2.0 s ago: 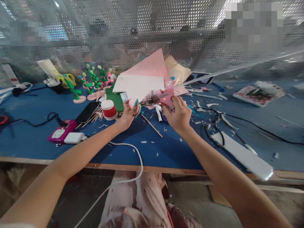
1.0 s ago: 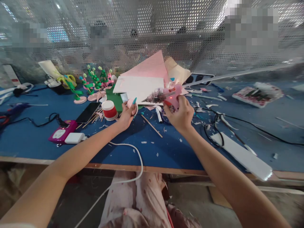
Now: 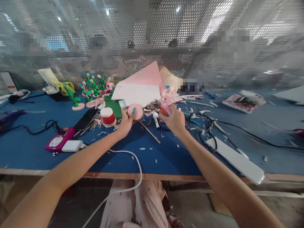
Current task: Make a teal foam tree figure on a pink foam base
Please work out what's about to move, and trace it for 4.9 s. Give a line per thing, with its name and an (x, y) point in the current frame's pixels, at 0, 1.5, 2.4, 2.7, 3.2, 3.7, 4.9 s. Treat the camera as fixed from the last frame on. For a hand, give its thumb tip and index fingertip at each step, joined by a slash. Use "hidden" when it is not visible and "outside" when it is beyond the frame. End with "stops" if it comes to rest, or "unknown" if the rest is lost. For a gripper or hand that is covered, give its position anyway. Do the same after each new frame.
pink hot glue gun: (162, 106) (181, 106) (183, 111) (185, 112) stops
round pink foam base: (135, 111) (140, 121) (145, 125) stops
large white sheet: (138, 94) (138, 94) (138, 94) (138, 94) (137, 90) (168, 42) (185, 39)
green foam sheet: (113, 106) (113, 106) (113, 106) (113, 106) (113, 106) (113, 106) (120, 95)
left hand: (135, 110)/(130, 108) (139, 125)/(138, 116) (146, 137)/(153, 139) (146, 137)/(153, 138) (145, 136)/(152, 136) (143, 132)/(151, 129) (138, 94)/(139, 82)
right hand: (160, 112)/(165, 110) (176, 108)/(186, 107) (177, 110)/(184, 102) (153, 112)/(156, 101) (140, 97)/(137, 96) (175, 59)/(174, 59) (194, 52)/(199, 52)

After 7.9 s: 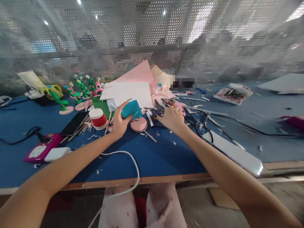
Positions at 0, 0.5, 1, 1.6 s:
teal foam square: (132, 110) (130, 109) (123, 97) (137, 80)
blue-handled scissors: (160, 111) (161, 109) (161, 99) (157, 109)
left hand: (134, 115)/(129, 103) (132, 112)/(129, 104) (126, 100)/(121, 91) (139, 88)/(135, 72)
right hand: (157, 115)/(170, 110) (158, 114)/(164, 115) (157, 102)/(156, 105) (159, 109)/(148, 113)

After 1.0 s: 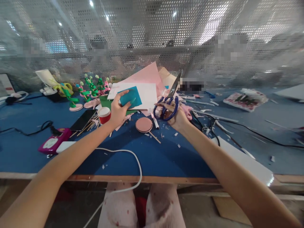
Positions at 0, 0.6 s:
teal foam square: (130, 98) (145, 82)
blue-handled scissors: (169, 101) (165, 111)
left hand: (133, 101)/(129, 91) (147, 90)/(144, 74)
right hand: (164, 104)/(162, 106) (166, 111)/(154, 114)

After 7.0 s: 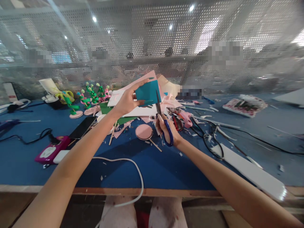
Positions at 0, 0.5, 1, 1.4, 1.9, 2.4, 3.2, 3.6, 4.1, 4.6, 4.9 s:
left hand: (149, 102)/(150, 79) (150, 102)/(151, 80) (151, 103)/(152, 81) (152, 105)/(153, 82) (152, 106)/(153, 84) (153, 105)/(154, 80) (153, 105)/(154, 83) (153, 104)/(154, 80) (154, 105)/(154, 84) stops

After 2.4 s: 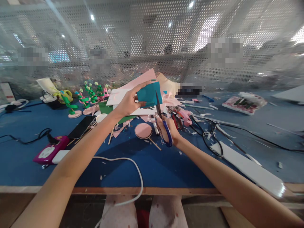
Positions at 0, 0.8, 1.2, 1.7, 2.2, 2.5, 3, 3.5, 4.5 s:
teal foam square: (149, 94) (149, 94) (149, 94) (150, 94) (150, 94) (150, 95) (153, 98) stops
left hand: (152, 104)/(153, 79) (152, 104)/(153, 81) (152, 102)/(153, 78) (153, 104)/(153, 82) (152, 104)/(152, 81) (153, 105)/(154, 82) (156, 106)/(159, 84) (156, 105)/(158, 83) (155, 108)/(159, 86)

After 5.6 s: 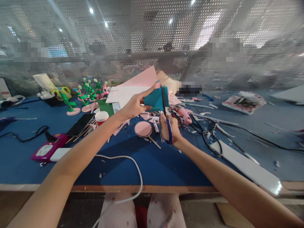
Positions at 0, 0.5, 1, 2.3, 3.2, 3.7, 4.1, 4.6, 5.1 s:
teal foam square: (154, 99) (153, 99) (126, 107) (126, 107) (126, 107) (126, 107) (126, 107) (126, 107) hidden
blue-handled scissors: (166, 115) (169, 112) (176, 110) hidden hidden (167, 123) stops
teal foam strip: hidden (159, 117) (159, 117) (155, 104) (156, 103) (145, 97) (148, 99) (142, 94) (153, 107)
bent teal foam strip: hidden hidden (164, 125) hidden (165, 108) (172, 98) (165, 100) (172, 103) (166, 105)
left hand: (156, 108)/(159, 83) (153, 106)/(156, 82) (143, 109)/(151, 100) (148, 109)/(152, 102) (154, 112)/(155, 110) (143, 96)/(141, 99) (142, 95)/(141, 99) (139, 91)/(138, 96) (151, 101)/(150, 106)
right hand: (160, 113)/(157, 122) (163, 110)/(162, 121) (172, 105)/(173, 113) (159, 112)/(162, 99) (159, 108)/(161, 114) (171, 101)/(168, 111) (167, 105)/(163, 109) (166, 103)/(162, 108) (163, 107)/(158, 108)

